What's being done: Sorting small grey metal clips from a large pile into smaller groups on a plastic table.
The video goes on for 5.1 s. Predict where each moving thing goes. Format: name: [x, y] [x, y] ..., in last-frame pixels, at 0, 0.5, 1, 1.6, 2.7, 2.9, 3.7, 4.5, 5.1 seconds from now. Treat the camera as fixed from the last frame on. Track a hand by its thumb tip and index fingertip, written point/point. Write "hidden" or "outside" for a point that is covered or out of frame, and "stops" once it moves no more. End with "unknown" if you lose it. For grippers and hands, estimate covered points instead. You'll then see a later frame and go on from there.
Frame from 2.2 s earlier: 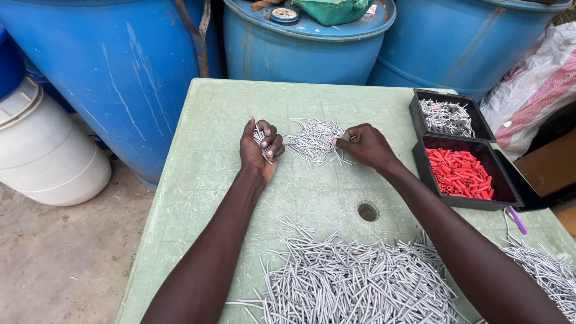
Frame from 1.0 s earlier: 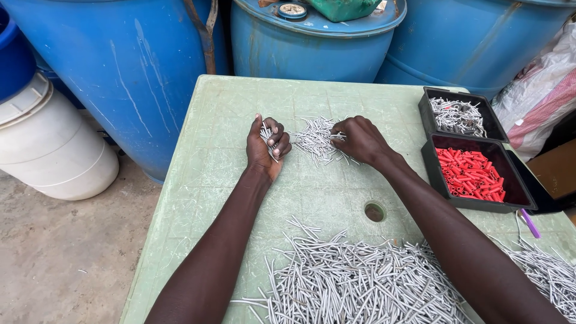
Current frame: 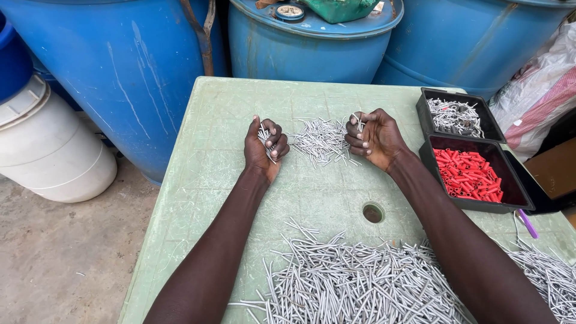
few grey metal clips: [359, 123] [363, 136] [345, 153] [338, 152] [269, 107] hidden hidden hidden hidden
few grey metal clips: hidden hidden hidden hidden hidden hidden [326, 119] [353, 124] [344, 130]
left hand: [258, 115]/[273, 132] [258, 114]/[273, 131] [257, 115]/[272, 132] [243, 118]/[269, 113] [247, 120]/[268, 109] [247, 122]/[271, 115] [242, 119]/[266, 112] [245, 118]/[271, 112] [247, 118]/[274, 113]
right hand: [364, 115]/[352, 121] [342, 139]/[340, 139] [339, 161]/[335, 159] [332, 159]/[338, 156] [260, 113]/[260, 117] [306, 119]/[300, 119] [320, 112]/[316, 108] [354, 107]/[347, 116] [337, 134]/[337, 132]

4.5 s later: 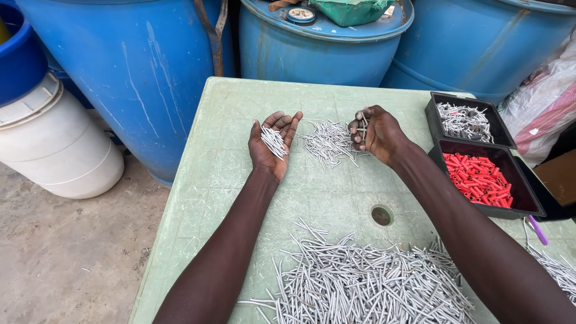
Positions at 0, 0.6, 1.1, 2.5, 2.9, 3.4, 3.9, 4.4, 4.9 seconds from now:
few grey metal clips: [363, 127] [354, 132] [346, 136] [343, 123] [340, 124] [369, 130] [333, 114] [334, 115] [350, 112]
right hand: [364, 110]/[357, 118] [347, 137]/[347, 135] [337, 143]/[334, 141] [332, 131]/[326, 130] [329, 131]/[324, 132] [357, 105]/[364, 123] [326, 121]/[328, 119] [327, 118]/[328, 121] [332, 114]/[337, 119]

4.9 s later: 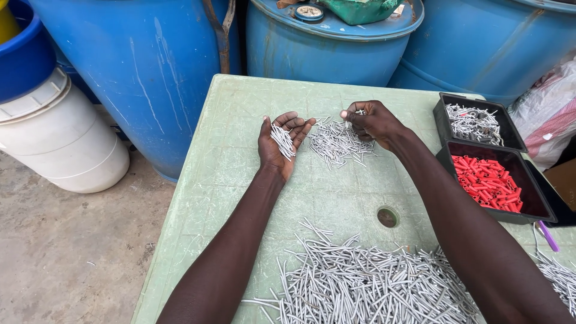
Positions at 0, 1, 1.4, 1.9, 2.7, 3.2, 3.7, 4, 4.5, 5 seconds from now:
bunch of grey metal clips: [282, 141] [282, 141] [281, 140] [278, 139] [332, 188] hidden hidden hidden hidden hidden
few grey metal clips: [359, 112] [325, 118] [329, 103] [276, 113] hidden hidden hidden hidden hidden hidden
left hand: [267, 115]/[295, 114] [265, 116]/[294, 114] [264, 115]/[289, 106] [260, 122]/[278, 111] [345, 149]/[340, 184] outside outside outside [362, 200]/[369, 184] [319, 136]/[334, 122]
right hand: [340, 115]/[345, 120] [321, 124]/[324, 125] [317, 106]/[313, 108] [276, 118]/[276, 112] [469, 237]/[443, 204] [500, 321]/[460, 292] [509, 319]/[473, 292] [500, 311]/[467, 288] [427, 201]/[418, 180] [372, 129]/[358, 125]

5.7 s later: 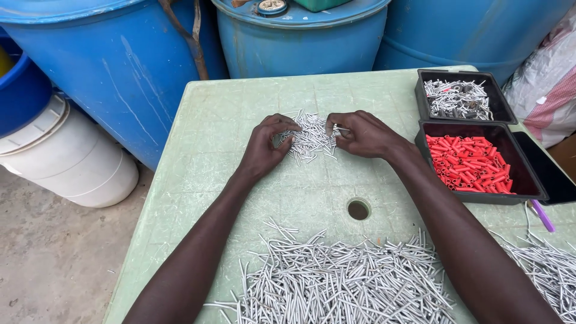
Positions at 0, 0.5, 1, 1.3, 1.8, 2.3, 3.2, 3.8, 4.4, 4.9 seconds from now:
few grey metal clips: [337, 131] [351, 118] [335, 156] [335, 154] [345, 144] [342, 145] [339, 147] [370, 127] [343, 146] [342, 150]
small bunch of grey metal clips: hidden hidden hidden hidden [291, 150] [284, 120] [271, 130] [284, 144] [258, 121] [264, 131]
left hand: [292, 139]/[303, 130] [300, 145]/[310, 138] [303, 150]/[312, 148] [291, 161]/[301, 159] [303, 161]/[303, 159] [287, 119]/[293, 107] [295, 124]/[294, 128] [291, 154]/[299, 152] [260, 114]/[257, 123] [262, 122]/[268, 119]
right hand: [341, 139]/[326, 127] [332, 127]/[331, 126] [328, 168]/[331, 168] [330, 164]/[337, 166] [321, 151]/[321, 151] [324, 164]/[327, 164] [338, 155]/[328, 147] [366, 108]/[364, 120] [342, 152]/[336, 148] [344, 153]/[340, 154]

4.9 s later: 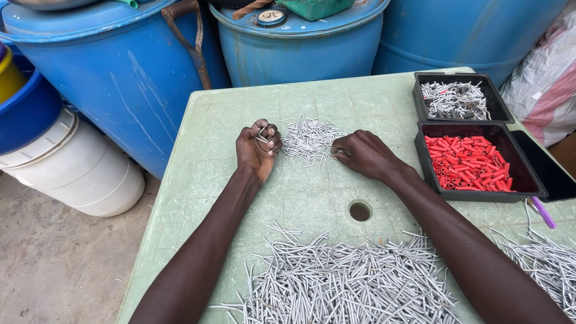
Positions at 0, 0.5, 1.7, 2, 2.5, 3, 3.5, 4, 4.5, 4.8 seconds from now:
small bunch of grey metal clips: [261, 137] [266, 139] [267, 147] [266, 149] [263, 147] [259, 143] stops
left hand: [259, 128]/[265, 125] [260, 125]/[271, 126] [249, 134]/[267, 124] [249, 131]/[260, 121] [261, 130]/[269, 116] [250, 120]/[265, 129] [250, 121]/[268, 130] [254, 122]/[266, 127] stops
right hand: [339, 156]/[336, 157] [339, 161]/[340, 163] [247, 128]/[255, 137] [242, 125]/[250, 133] [308, 95]/[302, 93] [290, 124]/[293, 123] [304, 96]/[299, 103] [310, 121]/[305, 122] [312, 111]/[320, 121] [322, 133]/[316, 131]

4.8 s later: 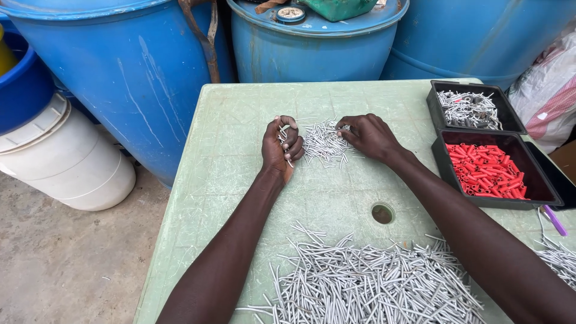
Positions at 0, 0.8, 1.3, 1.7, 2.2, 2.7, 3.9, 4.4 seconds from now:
small bunch of grey metal clips: [284, 139] [289, 140] [291, 142] [294, 141] [297, 138] hidden [301, 146] [307, 147]
few grey metal clips: [344, 129] [344, 129] [366, 124] [363, 120] [366, 114] [338, 135] [332, 139] [358, 135]
left hand: [280, 116]/[294, 124] [289, 115]/[303, 130] [291, 115]/[306, 131] [299, 117]/[310, 132] [303, 118]/[313, 132] [298, 114]/[310, 133] [308, 159]/[317, 152] [316, 154]/[318, 154]
right hand: [344, 133]/[338, 131] [343, 135]/[340, 135] [349, 128]/[351, 133] [353, 128]/[349, 128] [366, 106]/[360, 112] [331, 144]/[326, 140] [330, 145]/[330, 143] [343, 116]/[352, 129]

